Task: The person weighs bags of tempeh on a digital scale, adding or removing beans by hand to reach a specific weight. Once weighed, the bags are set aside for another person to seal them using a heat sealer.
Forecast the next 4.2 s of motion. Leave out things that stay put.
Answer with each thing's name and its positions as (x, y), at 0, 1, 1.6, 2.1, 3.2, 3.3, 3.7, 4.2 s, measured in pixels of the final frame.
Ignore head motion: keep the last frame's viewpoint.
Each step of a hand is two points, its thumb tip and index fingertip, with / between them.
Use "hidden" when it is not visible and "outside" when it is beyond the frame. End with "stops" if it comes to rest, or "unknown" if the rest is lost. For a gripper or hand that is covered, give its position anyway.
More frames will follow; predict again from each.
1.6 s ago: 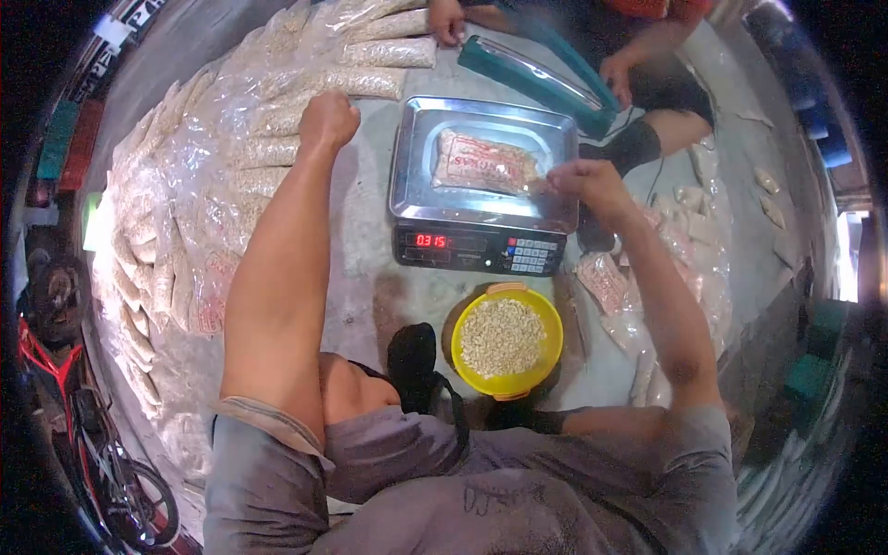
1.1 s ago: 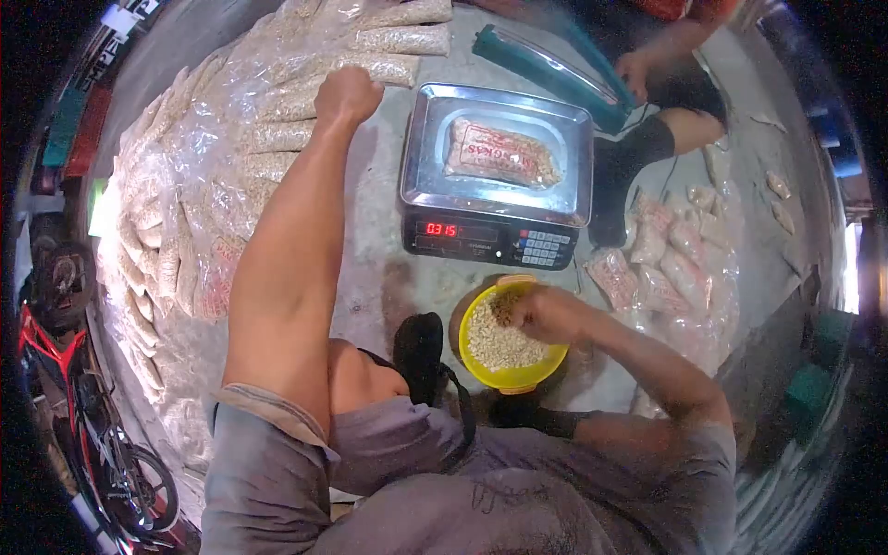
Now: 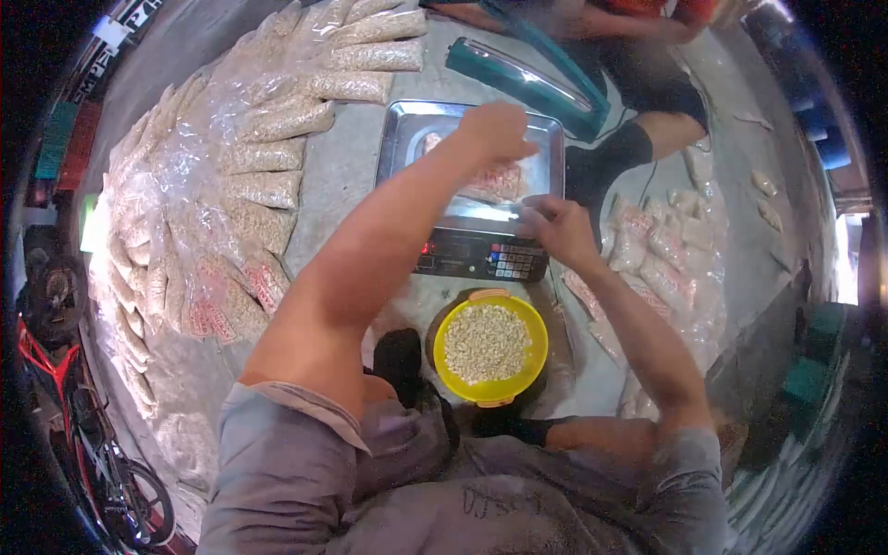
clear bean bag with red print: (480, 173) (468, 170) (492, 173) (551, 181) (296, 259) (292, 257) (293, 260) hidden
clear bean bag with red print: hidden hidden hidden hidden (665, 283) (673, 285) (700, 261) (471, 159)
left hand: (530, 144)/(508, 132) (481, 88)/(457, 92) (515, 135)/(512, 125) (525, 135)/(526, 104) (259, 239)/(260, 246) (253, 239)/(253, 246) (252, 205)/(234, 188) (362, 89)/(348, 81)
right hand: (528, 211)/(529, 203) (553, 199)/(552, 198) (521, 183)/(521, 187) (576, 176)/(596, 170) (699, 302)/(695, 304) (711, 300)/(706, 302) (733, 244)/(729, 248) (526, 158)/(522, 163)

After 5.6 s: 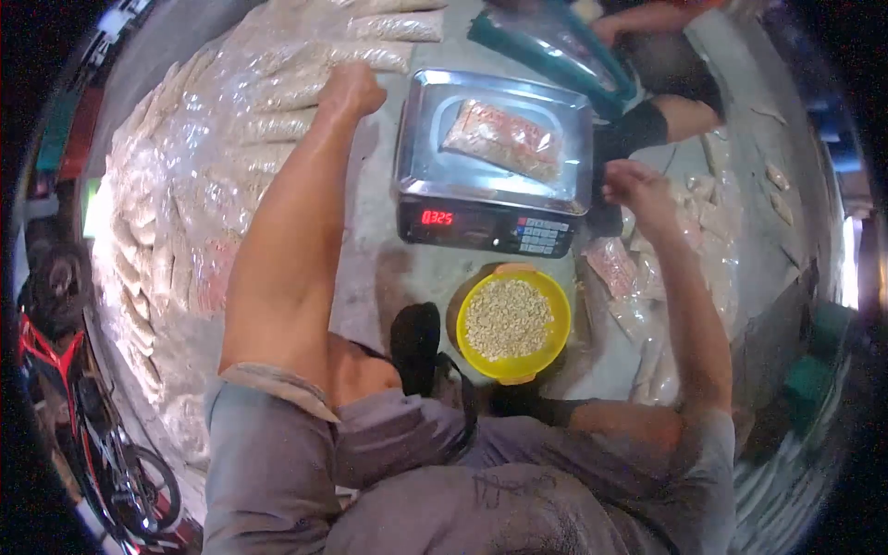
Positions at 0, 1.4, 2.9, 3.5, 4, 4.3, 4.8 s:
clear bean bag with red print: (502, 139) (502, 139) (489, 128) (500, 134) (657, 141) (760, 142) (385, 141)
left hand: (373, 88)/(364, 80) (393, 85)/(378, 75) (590, 147)/(602, 141) (570, 166)/(574, 160) (496, 87)/(495, 79) (364, 54)/(357, 59) (278, 141)/(270, 151)
right hand: (612, 165)/(605, 164) (588, 150)/(581, 151) (577, 189)/(587, 185) (570, 181)/(569, 180) (643, 219)/(648, 213) (695, 247)/(705, 243) (732, 234)/(733, 235)

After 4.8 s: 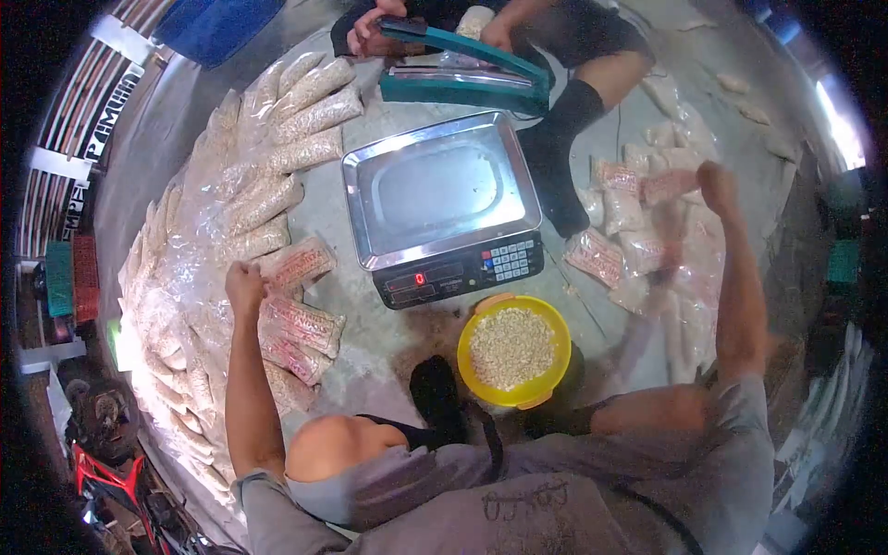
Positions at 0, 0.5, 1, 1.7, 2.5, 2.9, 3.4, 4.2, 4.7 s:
clear bean bag with red print: (670, 185) (524, 157) (430, 195) stops
left hand: (254, 261)/(251, 270) (250, 265)/(236, 274) (290, 172)/(275, 180) (294, 200)/(280, 206) (317, 185)/(304, 186) (327, 184)/(313, 191) (320, 191)/(304, 192) (322, 187)/(311, 184) (322, 191)/(310, 187)
right hand: (702, 171)/(704, 171) (575, 124)/(573, 117) (497, 206)/(491, 196) (537, 179)/(536, 173) (500, 185)/(499, 179) (468, 196)/(471, 187) (501, 171)/(498, 172) (512, 337)/(507, 337) (483, 190)/(487, 186)

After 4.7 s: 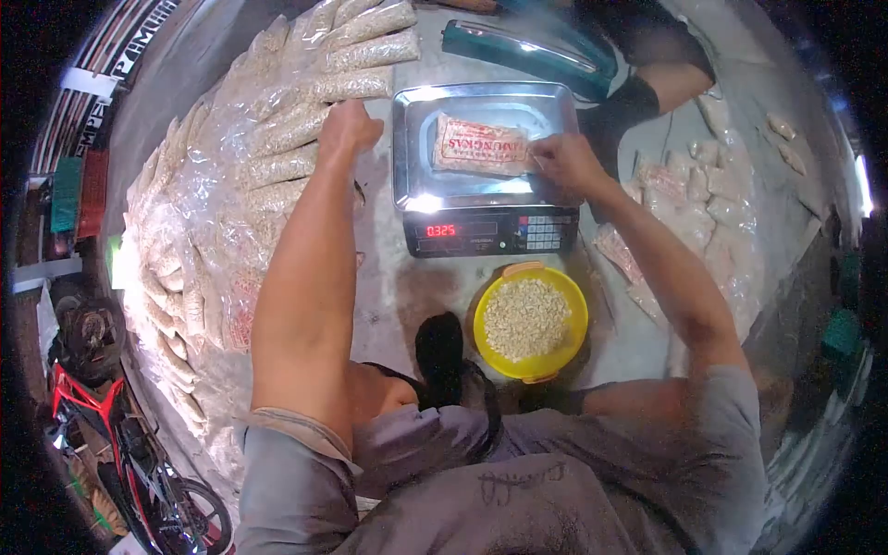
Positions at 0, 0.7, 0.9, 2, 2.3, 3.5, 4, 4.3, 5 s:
clear bean bag with red print: (484, 147) (482, 148) (482, 148) (494, 144) (449, 122) (312, 166) stops
left hand: (371, 121)/(357, 115) (369, 123)/(353, 123) (359, 125)/(345, 126) (513, 143)/(511, 135) (429, 95)/(412, 91) (272, 168)/(268, 182) (266, 152)/(232, 164) (274, 148)/(238, 151) (290, 140)/(256, 137)
right hand: (539, 155)/(543, 152) (564, 150)/(559, 149) (575, 214)/(566, 210) (656, 242)/(662, 235) (695, 246)/(701, 244) (726, 256)/(735, 256) (708, 217)/(714, 217) (677, 197)/(690, 200) (681, 193)/(687, 200)

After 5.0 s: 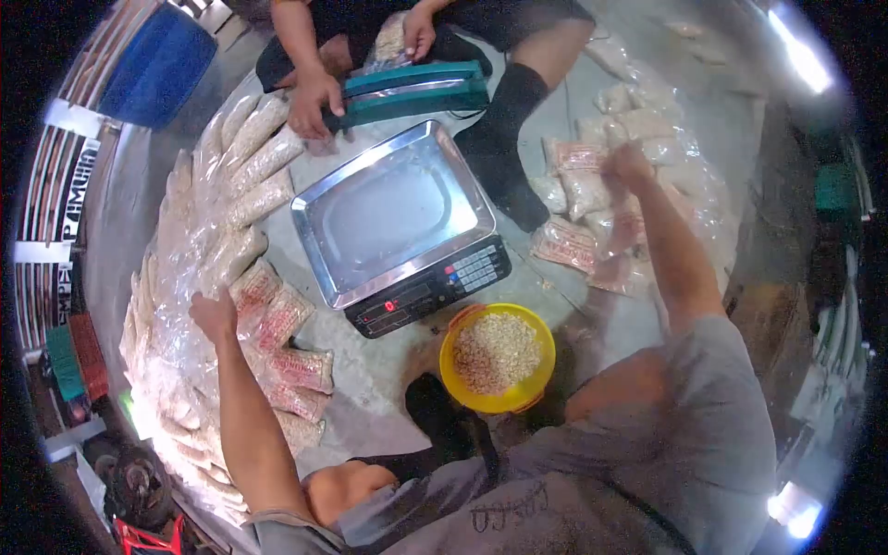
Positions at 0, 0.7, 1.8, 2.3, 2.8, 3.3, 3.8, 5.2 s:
clear bean bag with red print: (576, 157) (585, 143) (361, 214) (382, 231) (363, 236) (363, 236) (366, 230) (374, 224)
left hand: (223, 283)/(197, 291) (219, 284)/(197, 290) (370, 230)/(355, 187) (363, 243)/(373, 201) (229, 217)/(205, 214) (245, 273)/(226, 277) (251, 269)/(230, 272) (251, 271)/(234, 274)
right hand: (604, 157)/(615, 159) (626, 122)/(621, 121) (390, 184)/(399, 188) (434, 228)/(435, 230) (468, 183)/(466, 188) (480, 173)/(476, 173) (418, 226)/(416, 216) (424, 207)/(427, 207)

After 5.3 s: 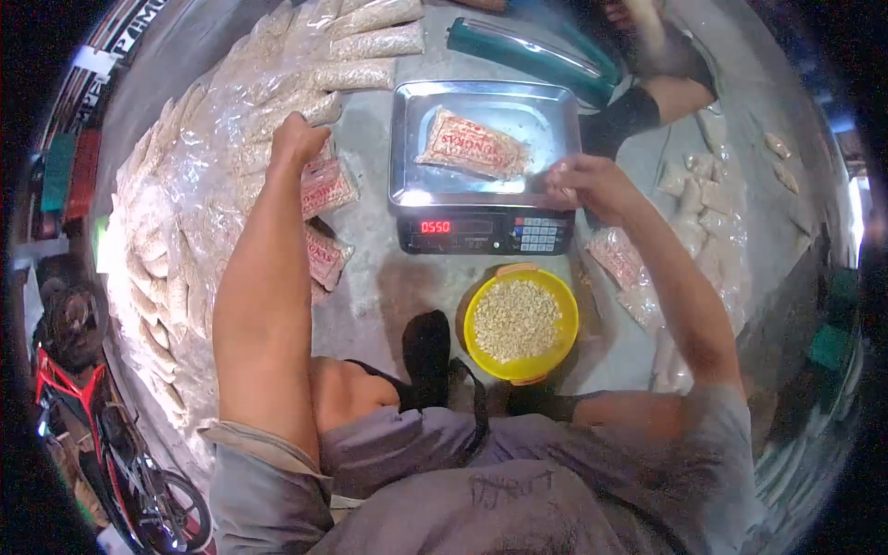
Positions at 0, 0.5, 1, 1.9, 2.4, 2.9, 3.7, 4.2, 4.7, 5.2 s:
left hand: (323, 128)/(302, 123) (341, 121)/(315, 114) (335, 121)/(310, 115) (331, 127)/(308, 122) (334, 127)/(311, 121) (336, 127)/(313, 121) (347, 121)/(321, 111) (344, 121)/(317, 116) stops
right hand: (557, 176)/(555, 177) (527, 319)/(518, 314) (529, 331)/(518, 322) (540, 164)/(538, 165) (524, 153)/(518, 151) (532, 158)/(529, 160) (536, 317)/(531, 317) (542, 208)/(545, 211) (533, 187)/(536, 169) (516, 179)/(519, 171)

